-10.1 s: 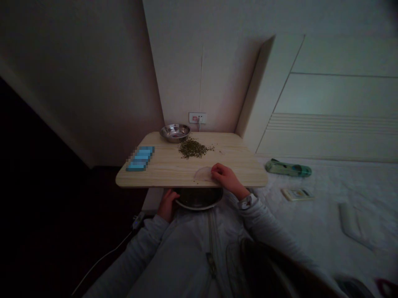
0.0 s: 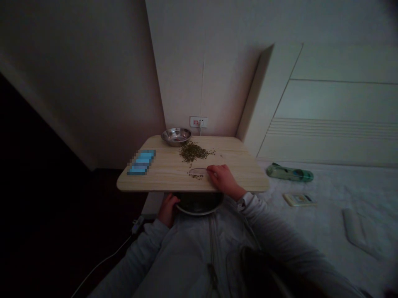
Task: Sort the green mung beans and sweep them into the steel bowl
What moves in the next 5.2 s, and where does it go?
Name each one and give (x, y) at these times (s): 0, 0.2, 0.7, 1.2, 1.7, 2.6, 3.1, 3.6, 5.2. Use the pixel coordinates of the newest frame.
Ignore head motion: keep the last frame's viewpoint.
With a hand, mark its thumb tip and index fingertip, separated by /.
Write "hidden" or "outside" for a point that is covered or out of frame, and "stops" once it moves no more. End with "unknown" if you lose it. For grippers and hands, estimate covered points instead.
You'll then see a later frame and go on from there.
clear round plastic lid: (198, 172) (200, 169) (209, 160) (210, 164) stops
right hand: (209, 173)/(207, 171) (211, 170)/(208, 168) (219, 164)/(219, 163) (218, 166)/(218, 165) stops

